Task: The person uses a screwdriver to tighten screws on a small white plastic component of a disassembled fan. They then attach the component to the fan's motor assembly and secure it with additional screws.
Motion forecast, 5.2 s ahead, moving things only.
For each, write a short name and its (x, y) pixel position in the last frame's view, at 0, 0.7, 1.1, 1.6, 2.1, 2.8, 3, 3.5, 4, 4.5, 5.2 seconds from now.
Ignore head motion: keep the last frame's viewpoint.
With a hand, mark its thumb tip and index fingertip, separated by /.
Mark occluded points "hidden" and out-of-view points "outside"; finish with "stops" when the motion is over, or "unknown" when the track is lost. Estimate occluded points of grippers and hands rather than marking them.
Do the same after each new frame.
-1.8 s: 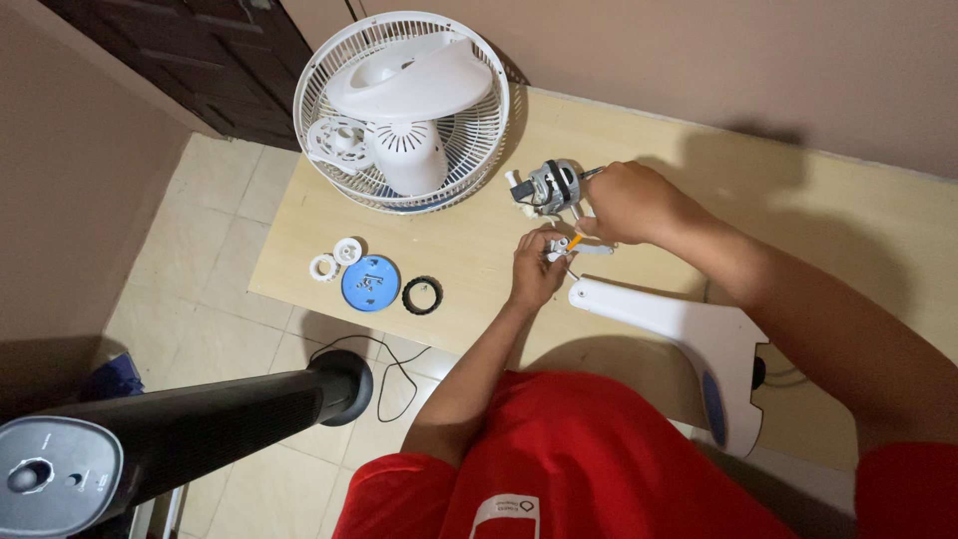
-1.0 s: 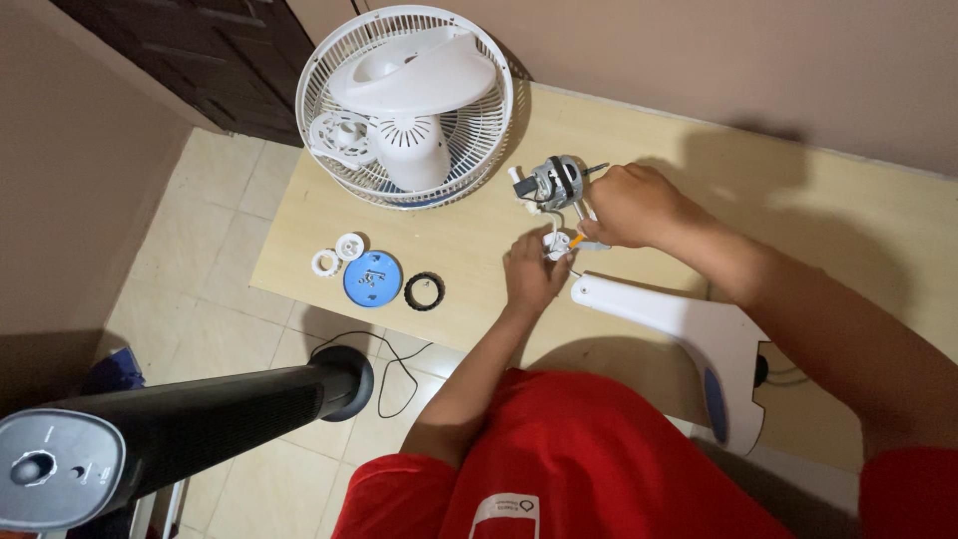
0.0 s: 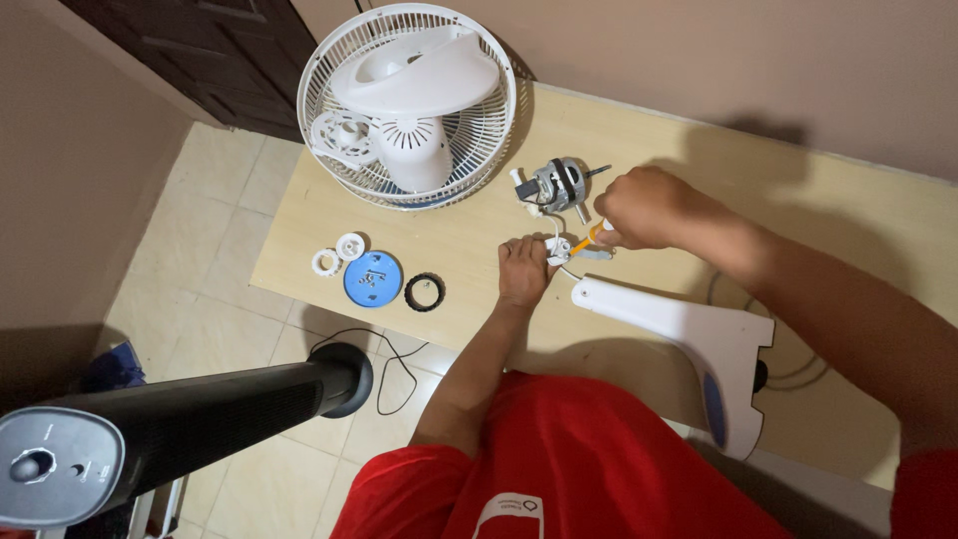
orange and white screwdriver: (596, 232) (596, 237) (597, 238) (599, 239) (605, 239) (597, 238) (600, 242) (575, 249) (591, 245) stops
right hand: (601, 241)/(623, 222) (592, 217)/(615, 220) (605, 236)/(637, 223) (605, 240)/(626, 236) (620, 244)/(645, 234) (591, 227)/(606, 231) (603, 237)/(636, 242) (602, 248)/(598, 238) (596, 237)/(621, 244) (617, 246)/(622, 240) (601, 252)/(634, 251)

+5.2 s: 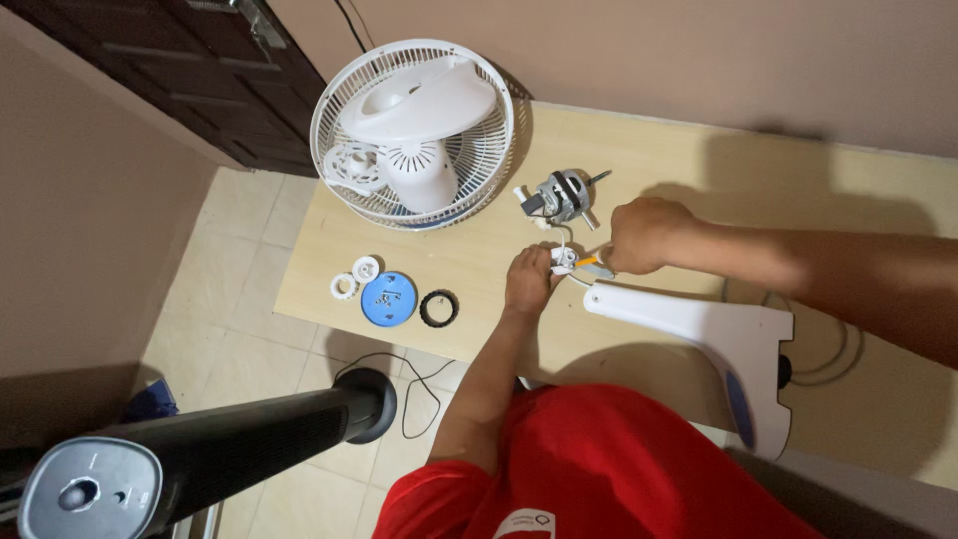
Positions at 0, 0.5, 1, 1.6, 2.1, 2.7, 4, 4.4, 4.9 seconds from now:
orange and white screwdriver: (594, 258) (589, 261) (596, 259) (589, 257) (594, 253) (581, 259) (596, 246) (604, 240) (610, 251)
right hand: (607, 258)/(639, 255) (621, 262)/(625, 253) (614, 260)/(636, 253) (603, 263)/(608, 248) (595, 246)/(639, 248) (596, 263)/(600, 251) (628, 238)/(626, 231) (604, 248)/(606, 234) (631, 255)/(648, 245)

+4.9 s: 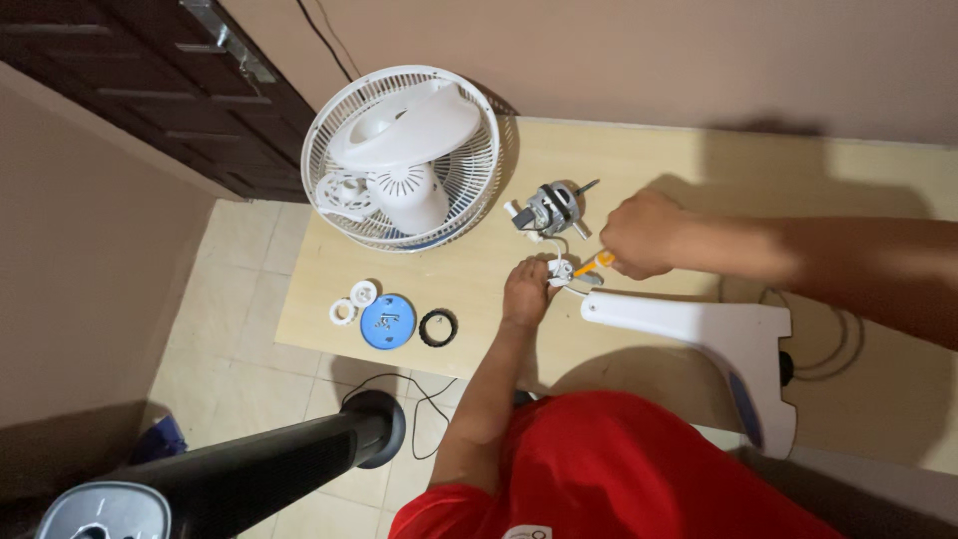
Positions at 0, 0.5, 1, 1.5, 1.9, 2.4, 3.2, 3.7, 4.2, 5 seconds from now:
orange and white screwdriver: (600, 260) (589, 258) (590, 255) (584, 249) (578, 258) (589, 249) (594, 249) (593, 242) (587, 238) (582, 237)
right hand: (622, 262)/(638, 252) (593, 269)/(597, 252) (582, 247)/(633, 253) (601, 241)/(591, 237) (585, 246)/(575, 245) (572, 230)/(611, 228) (610, 242)/(589, 243) (581, 207)/(626, 216) (595, 244)/(591, 215) (586, 235)/(580, 200)

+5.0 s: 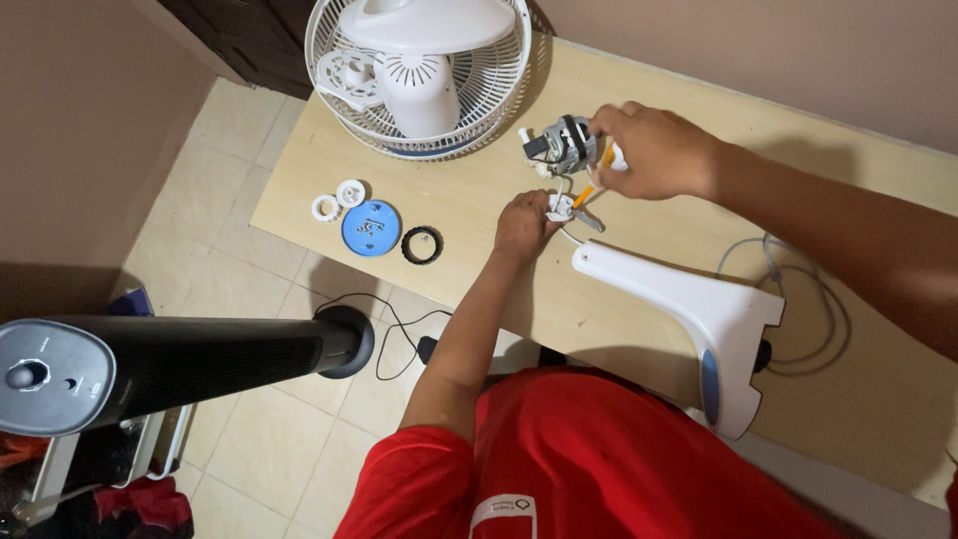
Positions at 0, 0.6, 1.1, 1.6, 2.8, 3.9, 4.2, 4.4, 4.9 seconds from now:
right hand: (602, 177)/(605, 139) (617, 188)/(611, 167) (631, 192)/(614, 196) (606, 179)/(645, 174) (599, 165)/(641, 171) (610, 168)/(653, 176) (621, 188)/(616, 161) (630, 190)/(609, 168) (609, 168)/(651, 161)

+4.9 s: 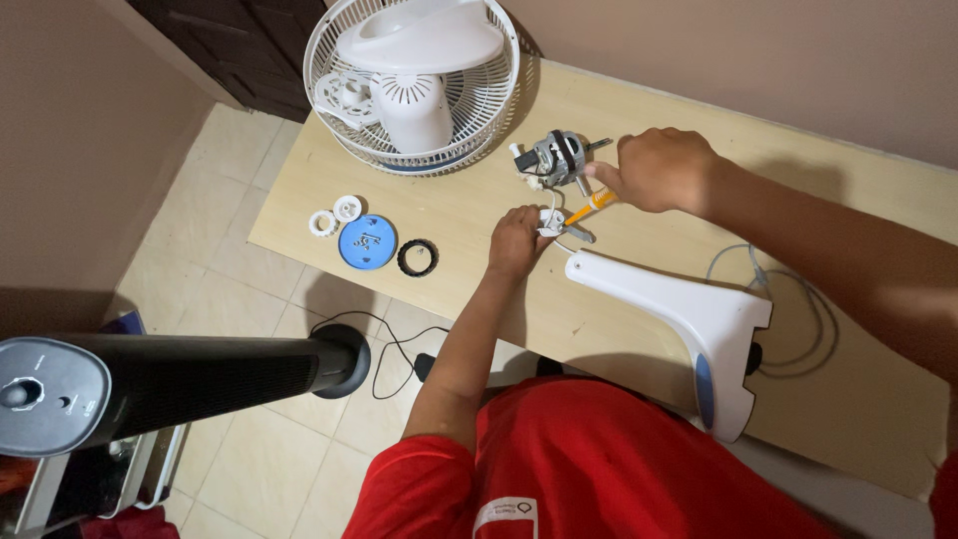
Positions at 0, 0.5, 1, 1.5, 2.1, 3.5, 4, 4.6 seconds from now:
right hand: (595, 178)/(634, 172) (607, 200)/(588, 169) (598, 195)/(605, 160) (604, 207)/(602, 182) (629, 202)/(606, 198) (609, 189)/(626, 160) (631, 202)/(620, 177) (621, 176)/(641, 179)

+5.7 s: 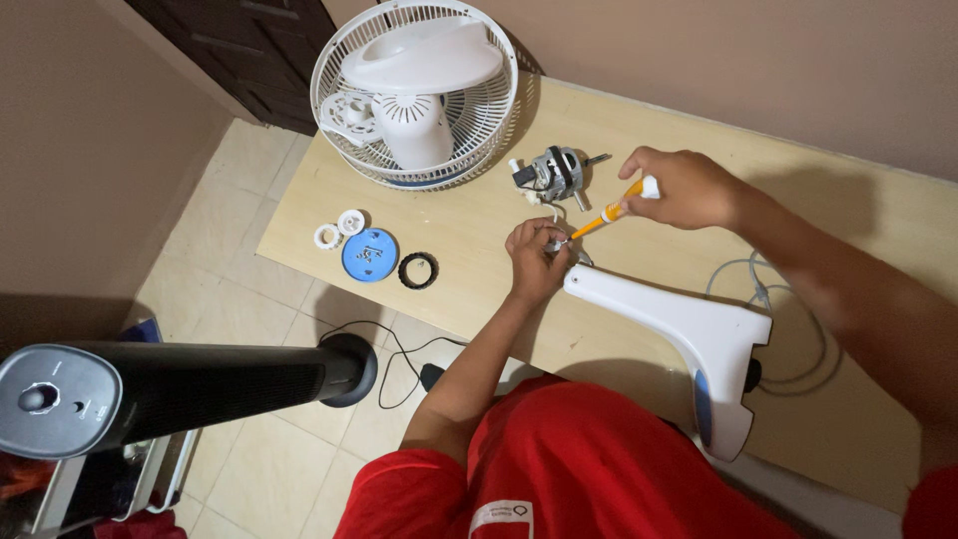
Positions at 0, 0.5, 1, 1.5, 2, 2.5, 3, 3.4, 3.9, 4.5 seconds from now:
orange and white screwdriver: (617, 210) (616, 212) (630, 196) (658, 209) (601, 216) (597, 217) (596, 215) (603, 217) (585, 226) (533, 253)
grey link arm: (582, 256) (582, 256) (582, 256) (582, 256) (584, 261) (584, 259) (581, 256) (578, 254) (548, 270) (493, 299)
left hand: (566, 247)/(562, 239) (568, 246)/(562, 239) (569, 243)/(558, 241) (566, 243)/(557, 242) (567, 238)/(557, 237) (571, 241)/(563, 239) (558, 233)/(555, 222) (502, 247)/(511, 238) (440, 268)/(440, 261) (416, 273)/(405, 271)
right hand: (627, 206)/(629, 179) (658, 211)/(626, 205) (670, 203)/(656, 177) (621, 241)/(627, 235) (584, 257)/(595, 249) (582, 262)/(596, 249) (581, 262)/(595, 247) (587, 258)/(598, 246) (568, 273)/(581, 258) (523, 299)/(535, 287)

